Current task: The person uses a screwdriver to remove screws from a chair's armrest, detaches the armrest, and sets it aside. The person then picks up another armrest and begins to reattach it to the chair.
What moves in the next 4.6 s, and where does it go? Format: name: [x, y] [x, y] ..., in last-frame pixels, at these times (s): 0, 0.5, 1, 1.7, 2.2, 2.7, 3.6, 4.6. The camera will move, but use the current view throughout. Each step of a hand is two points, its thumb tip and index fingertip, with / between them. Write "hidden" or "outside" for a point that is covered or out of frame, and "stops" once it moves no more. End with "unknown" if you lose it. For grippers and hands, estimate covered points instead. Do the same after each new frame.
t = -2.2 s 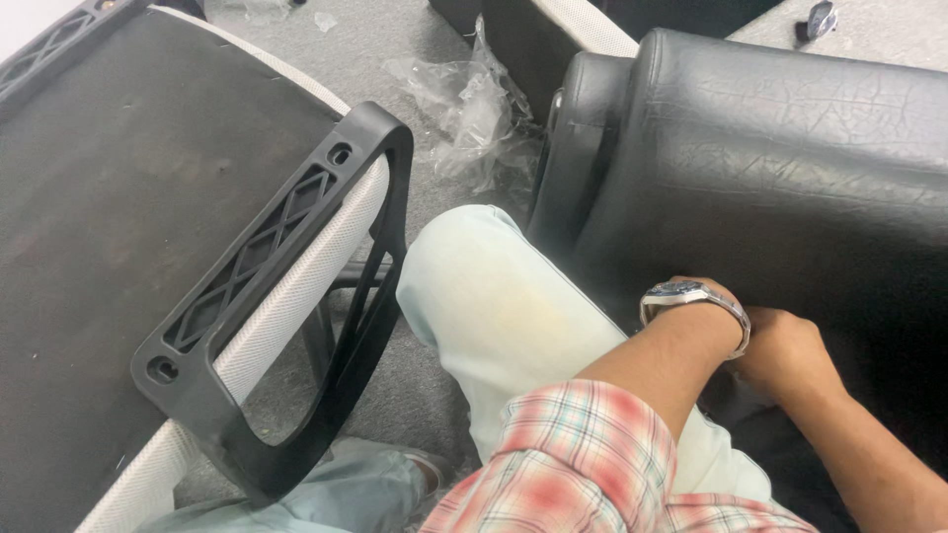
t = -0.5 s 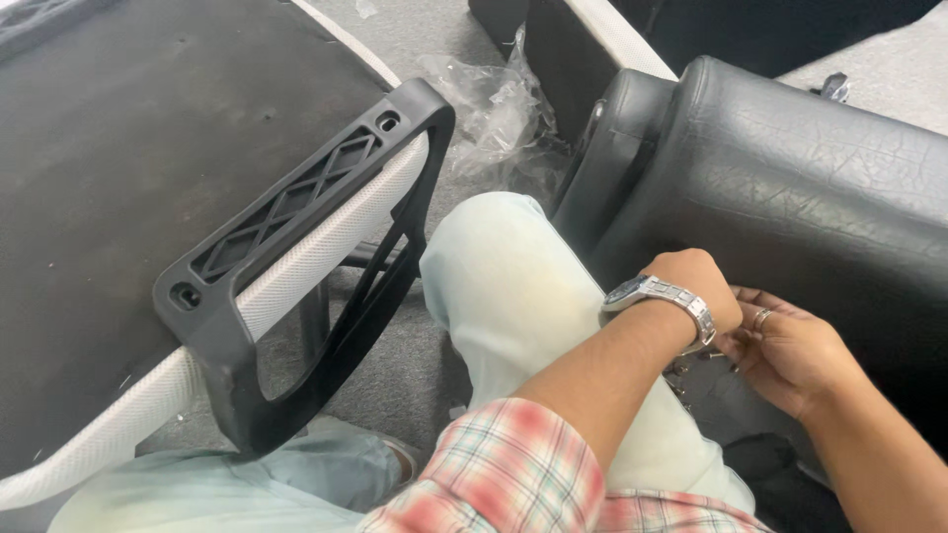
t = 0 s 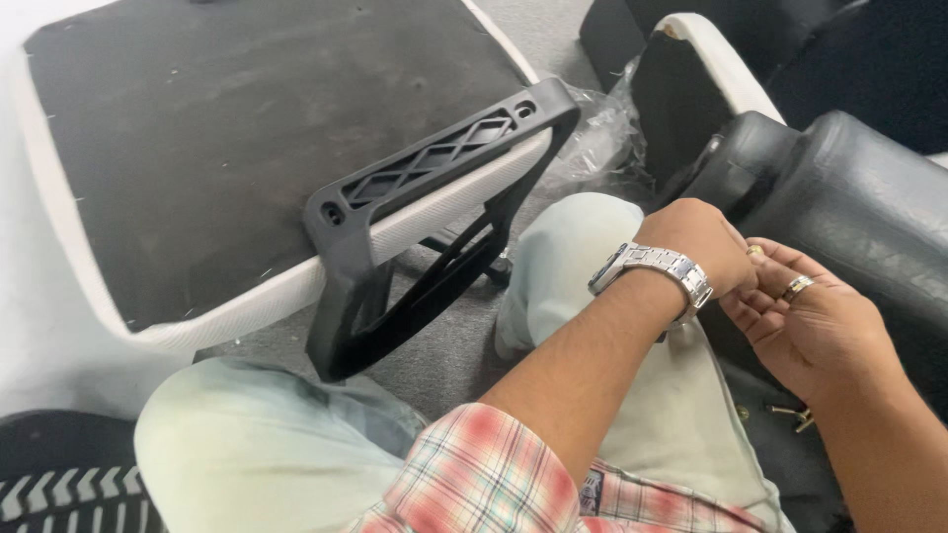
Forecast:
screwdriver: hidden [465, 304] [430, 406] [143, 309] [221, 381] [299, 451] [310, 451] [309, 436]
brass screw with washer: [755, 253] [594, 223] [462, 213] [378, 214] [376, 202] [374, 200] [364, 192] [329, 199]
left hand: [746, 282]/[731, 270] [596, 237]/[581, 232] [452, 244]/[445, 231] [257, 200]/[260, 197] [338, 242]/[311, 269] [382, 290]/[326, 281] [367, 277]/[322, 271] [361, 275]/[325, 271]
right hand: [769, 256]/[753, 249] [611, 224]/[593, 215] [474, 208]/[456, 211] [388, 210]/[378, 210] [389, 195]/[379, 197] [389, 184]/[377, 186] [367, 204]/[364, 184] [338, 212]/[328, 192]

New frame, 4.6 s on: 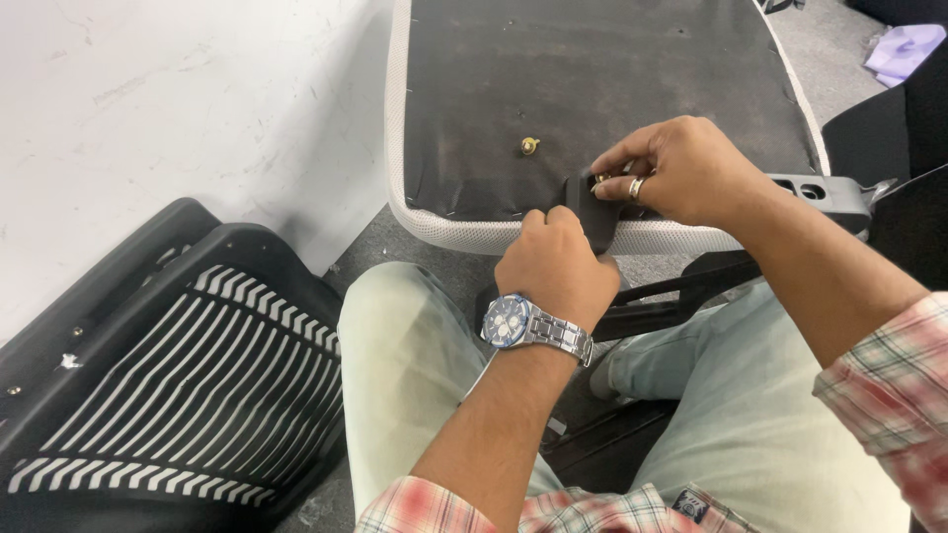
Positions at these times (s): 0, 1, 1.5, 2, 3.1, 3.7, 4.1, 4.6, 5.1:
brass screw with washer: [529, 145] [529, 145] [529, 145] [529, 145] [529, 145] [529, 145] [529, 145] [606, 143] [697, 141]
left hand: [600, 259]/[569, 240] [599, 258]/[569, 236] [601, 260]/[571, 240] [598, 260]/[567, 236] [600, 259]/[565, 234] [601, 261]/[565, 232] [572, 186]/[548, 165] [530, 140]/[528, 137] [594, 147]/[583, 148]
right hand: [606, 194]/[601, 172] [594, 188]/[616, 180] [597, 185]/[622, 183] [596, 188]/[612, 180] [601, 189]/[602, 174] [605, 189]/[592, 173] [650, 160]/[644, 135] [664, 184]/[659, 167] [665, 177]/[655, 163]

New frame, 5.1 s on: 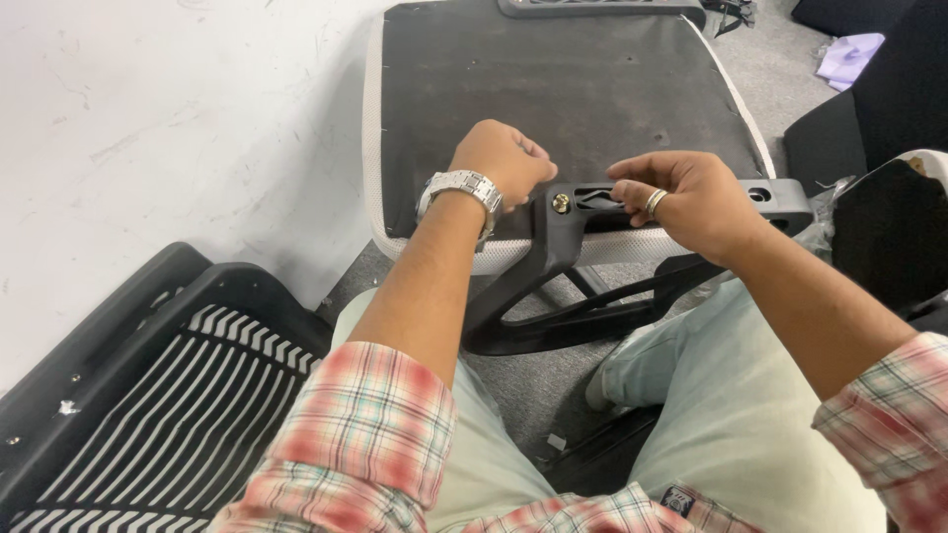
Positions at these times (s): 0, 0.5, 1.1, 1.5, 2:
black plastic armrest: [630, 225] [630, 225] [678, 239] [670, 236] [598, 243]
chair seat with white trim: [555, 121] [555, 121] [555, 121] [561, 135] [533, 126]
screwdriver: hidden [601, 261] [562, 244] [546, 236] [473, 227]
brass screw with washer: [624, 156] [703, 147] [850, 164] [831, 178] [772, 208]
left hand: [551, 168]/[542, 170] [698, 141]/[693, 152] [702, 228]/[695, 198] [685, 226]/[680, 207] [619, 241]/[617, 206]
right hand: [619, 188]/[610, 177] [719, 145]/[691, 149] [864, 166]/[855, 164] [846, 180]/[842, 178] [787, 211]/[786, 207]

